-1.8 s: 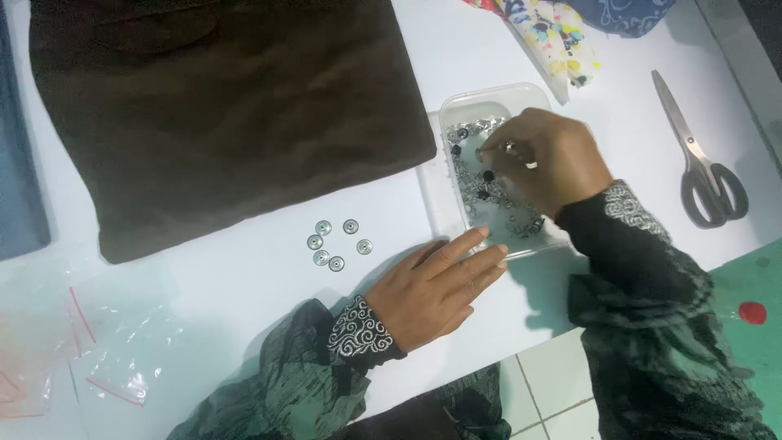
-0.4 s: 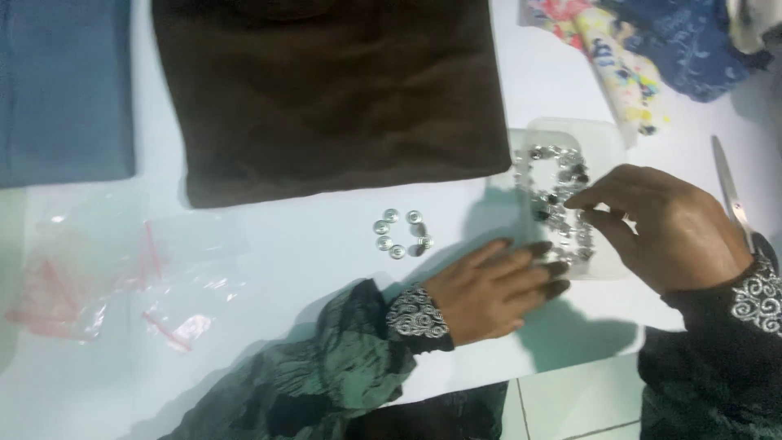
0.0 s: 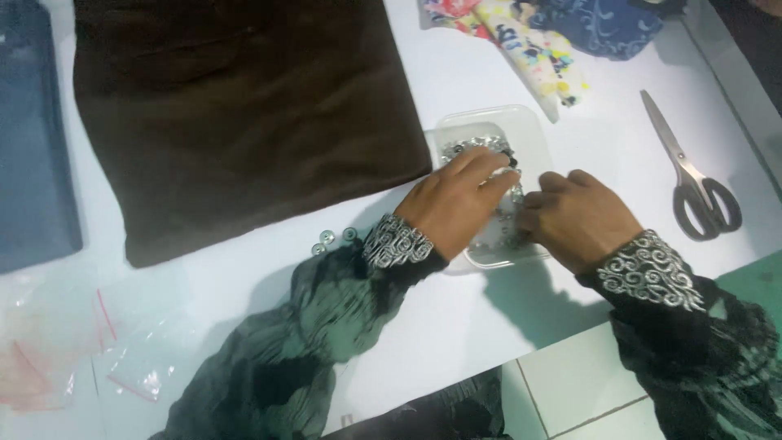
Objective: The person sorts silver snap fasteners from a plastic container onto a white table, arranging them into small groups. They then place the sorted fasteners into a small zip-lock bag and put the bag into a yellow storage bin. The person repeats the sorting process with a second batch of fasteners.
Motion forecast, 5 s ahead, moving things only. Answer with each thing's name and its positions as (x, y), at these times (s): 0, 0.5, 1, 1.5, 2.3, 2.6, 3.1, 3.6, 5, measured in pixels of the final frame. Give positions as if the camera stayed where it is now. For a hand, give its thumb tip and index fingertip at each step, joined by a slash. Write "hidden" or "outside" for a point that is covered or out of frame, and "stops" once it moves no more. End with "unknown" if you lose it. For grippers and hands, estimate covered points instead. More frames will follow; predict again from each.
clear plastic container of fasteners: (495, 186) (520, 179) stops
left hand: (494, 194)/(515, 172) (503, 170)/(488, 171) (488, 145)/(486, 148) (487, 146)/(484, 152) (503, 107)/(518, 91) (475, 132)/(497, 119) (476, 152)/(477, 158) (497, 181)/(495, 174) (463, 146)/(461, 161)
right hand: (526, 237)/(535, 229) (523, 220)/(521, 220) (524, 158)/(524, 153) (509, 181)/(511, 174) (538, 135)/(527, 139) (524, 125)/(522, 123) (505, 144)/(510, 142) (514, 139)/(519, 134) (490, 136)/(494, 135)

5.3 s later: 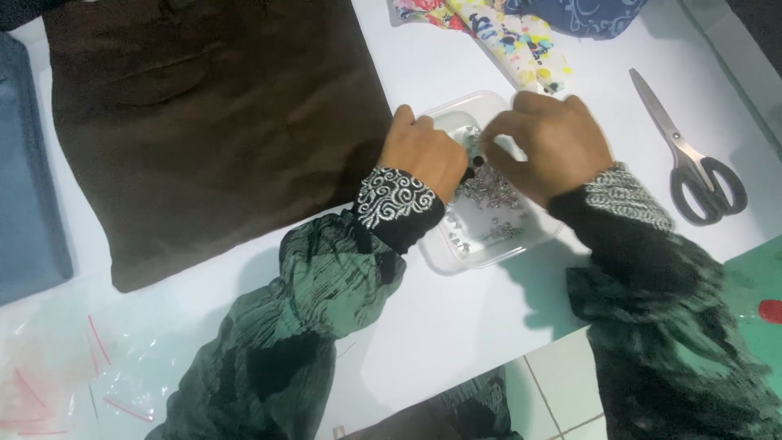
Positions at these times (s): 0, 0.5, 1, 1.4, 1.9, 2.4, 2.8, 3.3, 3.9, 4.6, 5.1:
silver snap fastener: hidden (541, 183) (549, 182) (556, 193) (548, 200) (546, 197) (548, 203) (432, 310) (316, 257) hidden hidden
left hand: (439, 162)/(438, 174) (487, 249)/(479, 246) (471, 195)/(468, 221) (484, 172)/(488, 188) (496, 183)/(485, 186) (494, 169)/(493, 177) (485, 166)/(486, 184) (353, 270)/(355, 263) (305, 282)/(307, 273) (488, 326)/(500, 281) (492, 311)/(503, 266)
right hand: (492, 145)/(493, 141) (550, 193)/(541, 197) (558, 188)/(552, 196) (565, 203)/(559, 205) (558, 208)/(552, 213) (555, 204)/(549, 210) (556, 211)/(551, 214) (443, 312)/(433, 306) (325, 270)/(324, 268) (510, 154)/(477, 142) (556, 229)/(492, 218)

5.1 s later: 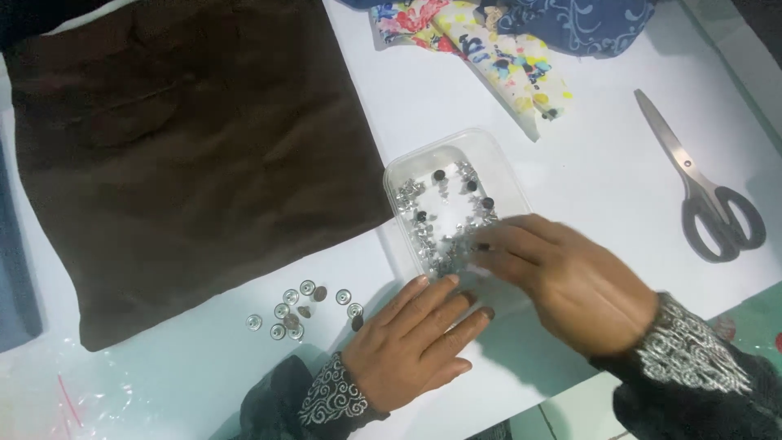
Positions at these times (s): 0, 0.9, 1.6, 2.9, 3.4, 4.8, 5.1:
left hand: (474, 359)/(483, 316) (480, 351)/(491, 336) (483, 363)/(488, 347) (195, 376)/(182, 322) (198, 359)/(206, 310) (237, 358)/(227, 350) (222, 355)/(211, 367)
right hand: (542, 270)/(473, 258) (496, 209)/(455, 204) (522, 167)/(517, 165) (289, 422)/(277, 324) (215, 389)/(201, 354) (244, 372)/(232, 359) (263, 338)/(266, 333)

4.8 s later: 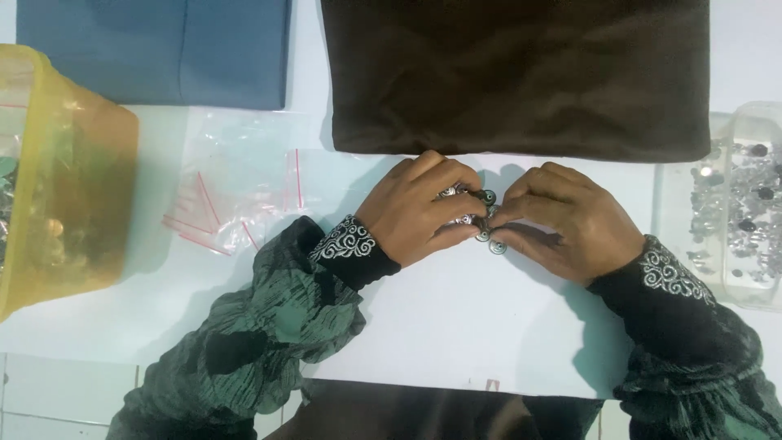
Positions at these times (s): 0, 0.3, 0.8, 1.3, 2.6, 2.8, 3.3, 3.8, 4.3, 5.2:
silver snap fastener: hidden hidden (513, 208) hidden (537, 202) (537, 202) (537, 202) (537, 202) (537, 202) hidden
left hand: (480, 223)/(476, 212) (483, 212)/(473, 218) (485, 227)/(473, 226) (450, 169)/(472, 169) (468, 191)/(477, 179) (472, 199)/(481, 184) (463, 191)/(480, 181) (468, 191)/(483, 182) (474, 194)/(484, 189) (461, 191)/(472, 183)
right hand: (490, 239)/(491, 221) (514, 217)/(528, 213) (512, 224)/(524, 216) (504, 227)/(496, 206) (711, 203)/(716, 207) (772, 210)/(777, 210) (517, 202)/(514, 186) (579, 232)/(578, 205) (607, 252)/(593, 255) (517, 201)/(519, 195)

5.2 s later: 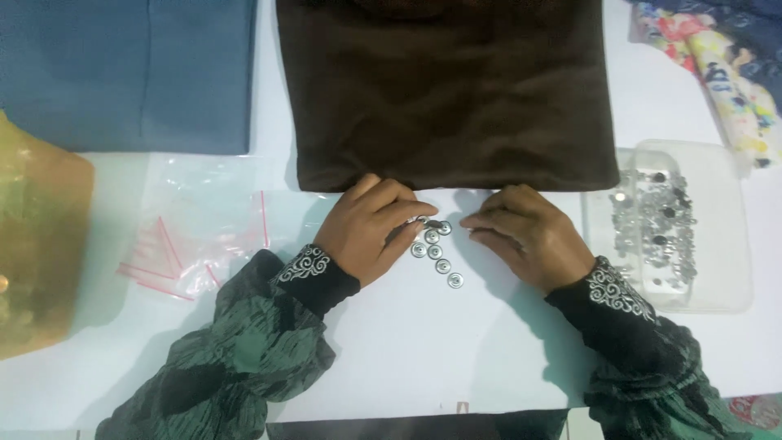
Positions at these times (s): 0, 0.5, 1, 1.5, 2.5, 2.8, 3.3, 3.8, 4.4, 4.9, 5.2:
left hand: (421, 222)/(431, 214) (422, 225)/(419, 220) (420, 224)/(419, 220) (422, 223)/(421, 219) (420, 218)/(428, 211) (419, 218)/(427, 213) (415, 214)/(428, 208) (414, 211)/(428, 207) (415, 212)/(430, 206) (404, 205)/(430, 202) (405, 206)/(429, 201)
right hand: (471, 229)/(472, 223) (437, 230)/(440, 221) (448, 212)/(450, 210) (451, 234)/(450, 229) (494, 232)/(487, 207) (487, 219)/(487, 209) (498, 240)/(491, 194) (461, 294)/(447, 256) (460, 259)/(455, 246) (435, 263)/(430, 240) (433, 253)/(426, 238)

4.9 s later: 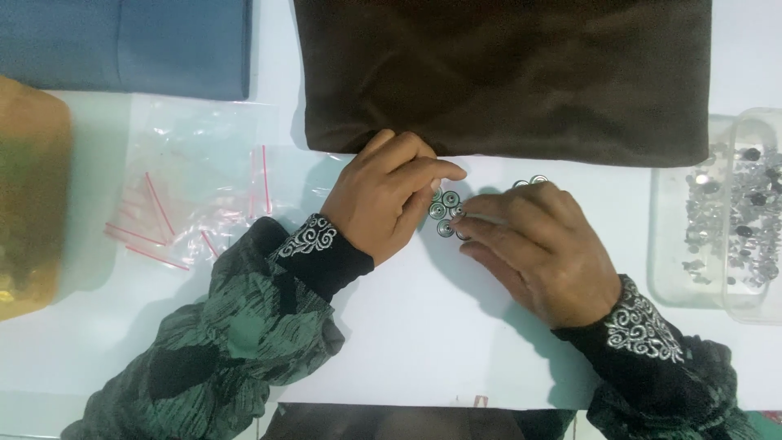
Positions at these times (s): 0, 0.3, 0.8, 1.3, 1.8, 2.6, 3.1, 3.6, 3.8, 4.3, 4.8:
left hand: (429, 175)/(462, 172) (431, 175)/(461, 171) (429, 174)/(462, 172) (407, 166)/(456, 154) (411, 165)/(452, 154) (421, 163)/(457, 154) (441, 173)/(469, 164) (444, 176)/(462, 168) (446, 179)/(466, 169) stops
right hand: (462, 247)/(459, 219) (459, 233)/(453, 216) (467, 233)/(459, 217) (472, 216)/(465, 200) (459, 191)/(437, 184) (428, 274)/(414, 249) (445, 275)/(442, 267) (453, 264)/(455, 258) stops

